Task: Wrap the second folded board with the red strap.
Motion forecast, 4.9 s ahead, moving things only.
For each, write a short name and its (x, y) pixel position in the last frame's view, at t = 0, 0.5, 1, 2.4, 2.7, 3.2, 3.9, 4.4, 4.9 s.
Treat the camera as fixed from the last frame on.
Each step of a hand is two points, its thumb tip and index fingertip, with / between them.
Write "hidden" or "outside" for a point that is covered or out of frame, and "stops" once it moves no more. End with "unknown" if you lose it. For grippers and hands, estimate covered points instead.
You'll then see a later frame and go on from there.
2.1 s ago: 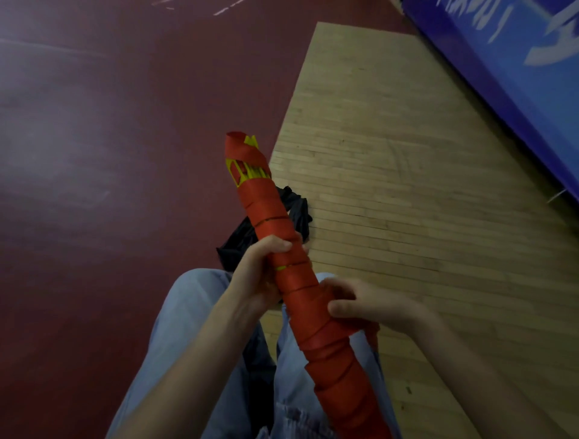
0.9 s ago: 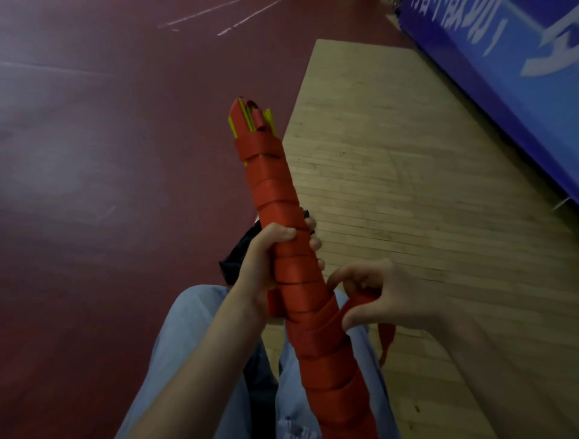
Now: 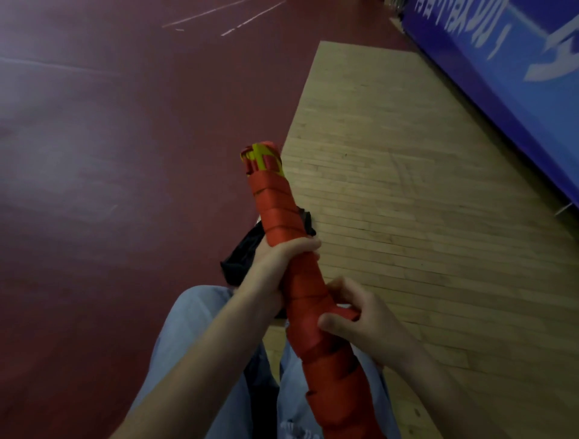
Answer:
yellow folded board wrapped in red: (306, 290) (306, 278) (311, 265) (317, 249) (330, 267) (341, 208) (313, 216) (329, 221) (327, 191)
red strap: (326, 321) (338, 316) (333, 320) (334, 283) (340, 286) (341, 243) (330, 231) (339, 241) (335, 232)
left hand: (330, 243)/(315, 231) (317, 252)/(324, 232) (323, 253)/(334, 204) (331, 227)/(344, 186) (351, 210)/(339, 201) (365, 165)/(400, 144) (342, 162)/(353, 155) (356, 137)/(338, 122) (353, 156)/(386, 130)
right hand: (327, 330)/(312, 295) (339, 346)/(323, 302) (354, 323)/(304, 297) (343, 283)/(331, 281) (330, 275)/(335, 285) (337, 242)/(349, 234) (331, 247)/(340, 231) (338, 227)/(336, 242) (329, 239)/(320, 236)

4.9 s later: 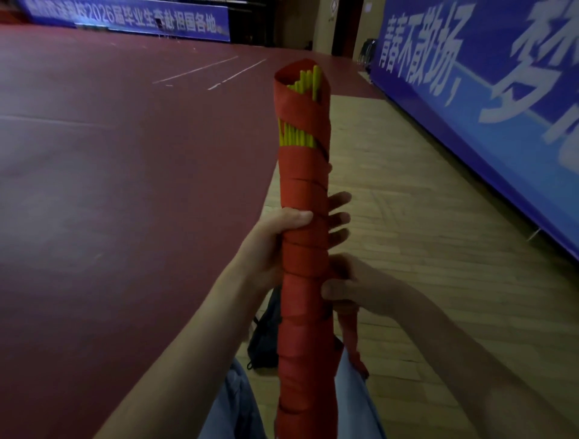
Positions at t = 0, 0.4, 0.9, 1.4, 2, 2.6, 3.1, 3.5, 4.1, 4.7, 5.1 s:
yellow folded board wrapped in red: (305, 253) (292, 278) (303, 261) (300, 269) (301, 275) (301, 232) (311, 234) (297, 277) (317, 262) (286, 240) (265, 262)
red strap: (315, 290) (305, 280) (310, 284) (309, 274) (307, 280) (317, 263) (322, 257) (306, 254) (327, 261) (298, 231) (273, 248)
left hand: (323, 227)/(352, 197) (320, 233)/(293, 191) (318, 239)/(341, 217) (329, 205)/(310, 189) (336, 215)/(297, 172) (332, 213)/(364, 176) (340, 216)/(357, 173) (331, 196)/(308, 173) (347, 211)/(370, 190) (307, 149)/(297, 127) (274, 174)/(281, 175)
right hand: (309, 299)/(302, 292) (284, 288)/(294, 281) (314, 284)/(304, 287) (286, 275)/(297, 261) (303, 286)/(299, 283) (342, 281)/(316, 262) (321, 254)/(325, 272) (289, 254)/(312, 252) (344, 231)/(323, 253) (290, 191)/(288, 224) (266, 218)/(263, 245)

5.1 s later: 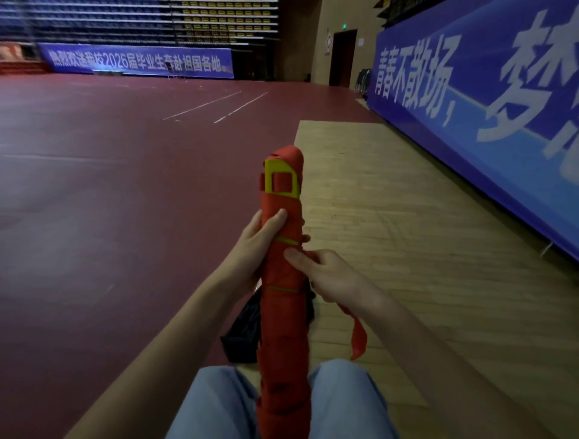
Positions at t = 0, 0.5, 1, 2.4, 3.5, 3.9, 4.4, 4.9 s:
red strap: (291, 276) (290, 273) (294, 282) (298, 276) (292, 271) (285, 274) (285, 279) (282, 268)
left hand: (290, 209)/(295, 208) (286, 213)/(298, 205) (296, 211)/(302, 211) (312, 268)/(321, 232) (307, 248)/(289, 223) (300, 244)/(284, 222) (309, 244)/(294, 224) (251, 209)/(283, 215)
right hand: (284, 249)/(282, 274) (284, 251)/(274, 248) (287, 253)/(281, 254) (306, 270)/(310, 259) (291, 245)/(310, 252) (290, 248)/(310, 251) (292, 247)/(282, 246) (294, 247)/(270, 244)

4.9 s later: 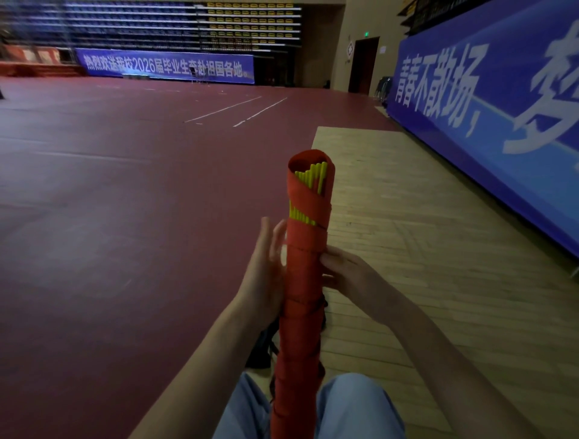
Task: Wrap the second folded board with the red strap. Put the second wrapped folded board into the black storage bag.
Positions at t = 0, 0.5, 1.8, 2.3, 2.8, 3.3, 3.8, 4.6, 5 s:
yellow folded board wrapped in red: (303, 290) (313, 293) (309, 308) (312, 316) (307, 295) (308, 309) (291, 324) (294, 345) (297, 312)
red strap: (304, 276) (311, 265) (307, 289) (312, 295) (307, 291) (308, 309) (291, 324) (294, 345) (297, 312)
black storage bag: (262, 348) (262, 348) (262, 348) (262, 348) (262, 348) (262, 348) (262, 348) (270, 306) (265, 298)
left hand: (275, 214)/(305, 221) (293, 240)/(302, 234) (315, 251)/(288, 213) (298, 248)/(308, 236) (305, 237)/(305, 230) (284, 266)/(293, 271) (258, 319)/(259, 325) (259, 343)/(256, 345) (250, 297)/(255, 299)
right hand: (317, 255)/(292, 250) (325, 244)/(302, 252) (302, 242)/(286, 244) (311, 245)/(288, 249) (306, 238)/(291, 245) (308, 246)/(295, 264) (287, 283)/(280, 296) (289, 314)/(282, 333) (293, 280)/(284, 298)

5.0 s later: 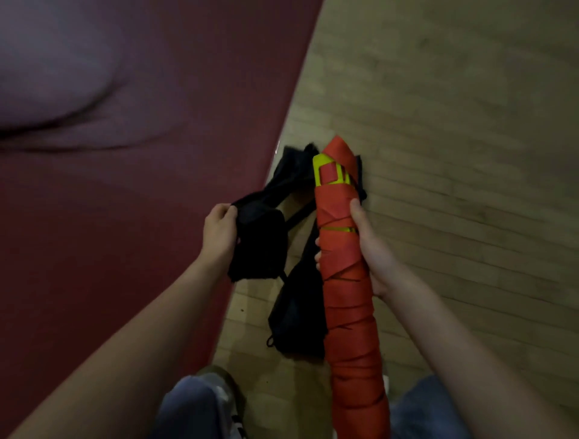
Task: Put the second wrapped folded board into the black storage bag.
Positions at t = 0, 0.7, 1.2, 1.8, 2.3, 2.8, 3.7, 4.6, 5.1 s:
black storage bag: (267, 222) outside hidden hidden hidden hidden hidden hidden hidden

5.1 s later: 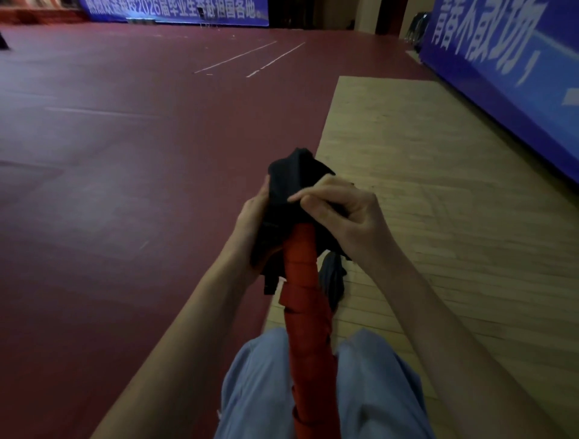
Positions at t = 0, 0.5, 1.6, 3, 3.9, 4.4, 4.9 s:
yellow folded board wrapped in red: (305, 294) (311, 315) (328, 420) outside outside (351, 404) (359, 436)
red strap: (305, 303) (312, 342) (328, 430) outside outside (351, 404) (359, 436)
black storage bag: (299, 204) (306, 224) (320, 255) (345, 312) (331, 313) (315, 203) (296, 196)
left hand: (272, 181)/(299, 196) (296, 205)/(314, 215) (342, 330)/(338, 302) (326, 245)/(312, 239) (356, 238)/(347, 231) (328, 160)/(328, 153) (301, 94)/(299, 97)
right hand: (298, 194)/(284, 193) (300, 260)/(283, 252) (300, 287)/(315, 252) (322, 279)/(325, 268) (325, 277)/(325, 248) (354, 285)/(335, 300) (337, 362)/(338, 365)

